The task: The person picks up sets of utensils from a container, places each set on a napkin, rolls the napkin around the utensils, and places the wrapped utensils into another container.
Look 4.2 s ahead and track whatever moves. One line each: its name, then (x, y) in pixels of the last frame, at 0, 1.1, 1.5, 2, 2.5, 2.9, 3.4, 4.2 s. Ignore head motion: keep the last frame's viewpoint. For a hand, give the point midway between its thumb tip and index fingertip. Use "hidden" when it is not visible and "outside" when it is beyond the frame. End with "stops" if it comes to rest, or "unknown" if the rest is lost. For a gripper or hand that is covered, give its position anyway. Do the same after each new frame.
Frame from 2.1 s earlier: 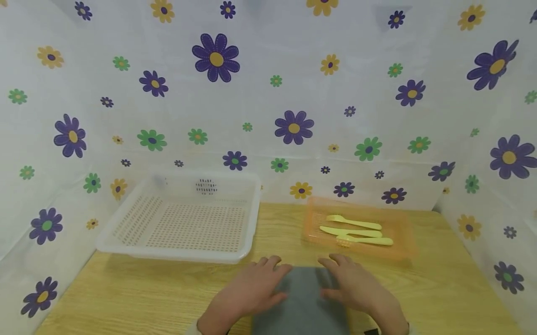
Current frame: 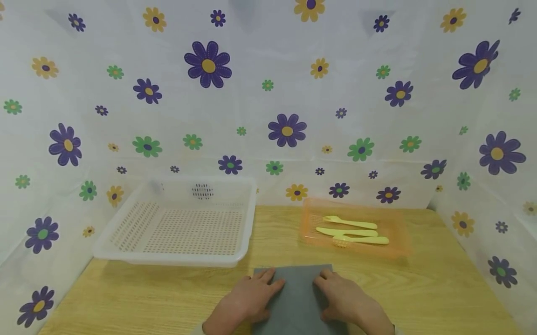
right hand: (307, 293) (305, 295) (306, 299) (306, 299) (306, 296) (307, 294) (306, 296) (309, 306)

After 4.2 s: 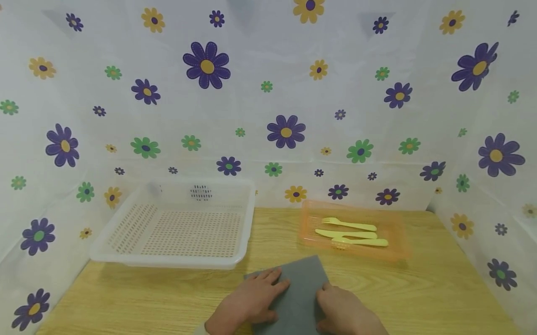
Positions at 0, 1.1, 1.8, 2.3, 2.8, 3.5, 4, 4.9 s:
left hand: (276, 292) (273, 290) (270, 290) (269, 291) (269, 292) (269, 288) (266, 290) (264, 290)
right hand: (308, 308) (307, 291) (304, 290) (304, 289) (305, 287) (304, 283) stops

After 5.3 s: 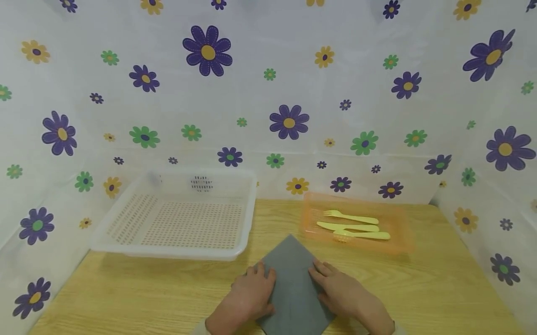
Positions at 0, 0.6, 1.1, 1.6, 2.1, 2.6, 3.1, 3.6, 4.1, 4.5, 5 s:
yellow plastic fork: (351, 217) (351, 217) (351, 217) (351, 217) (351, 217) (351, 217) (342, 219) (339, 219) (340, 220) (339, 219) (339, 215)
left hand: (265, 282) (264, 282) (265, 283) (293, 265) (303, 231) (293, 215) (291, 217) (293, 220) stops

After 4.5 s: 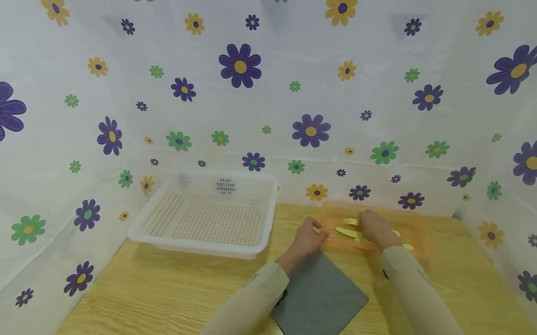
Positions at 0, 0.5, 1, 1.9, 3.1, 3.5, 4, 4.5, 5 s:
yellow plastic fork: (358, 222) (358, 219) (361, 217) (363, 206) (321, 232) (321, 237) (318, 244) (315, 248) (309, 252)
left hand: (312, 226) (313, 227) (314, 235) (310, 232) (283, 281) stops
right hand: (349, 223) (348, 221) (352, 219) (346, 198) (308, 227) (307, 232) (305, 239) (305, 246) (300, 248)

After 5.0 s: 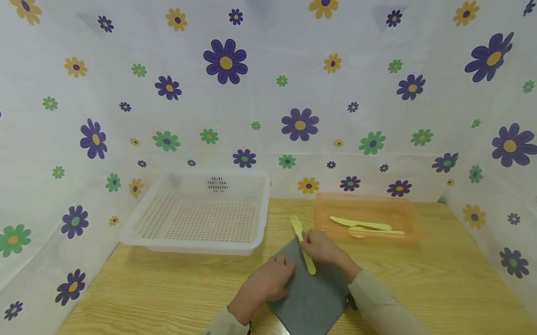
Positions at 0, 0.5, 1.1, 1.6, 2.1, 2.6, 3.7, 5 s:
left hand: (280, 276) (280, 274) (280, 274) (281, 275) (280, 273) (280, 272) (280, 272) (317, 223)
right hand: (294, 241) (292, 241) (288, 241) (288, 241) (288, 239) (289, 240) (301, 259) (336, 217)

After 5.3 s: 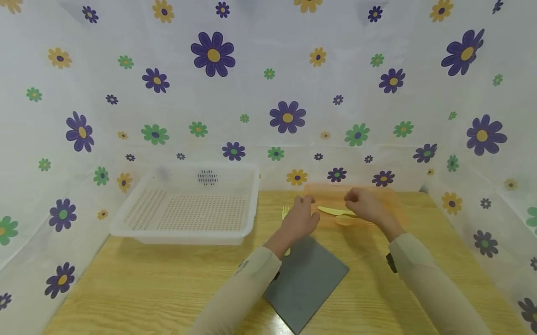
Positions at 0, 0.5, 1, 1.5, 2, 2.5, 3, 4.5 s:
yellow plastic knife: (347, 212) (347, 212) (342, 213) (341, 212) (341, 215) (341, 213) (339, 207) (337, 200)
left hand: (306, 203) (311, 204) (311, 208) stops
right hand: (332, 200) (332, 202) (330, 207) (329, 209) (331, 212) (332, 210) (331, 210) (327, 204)

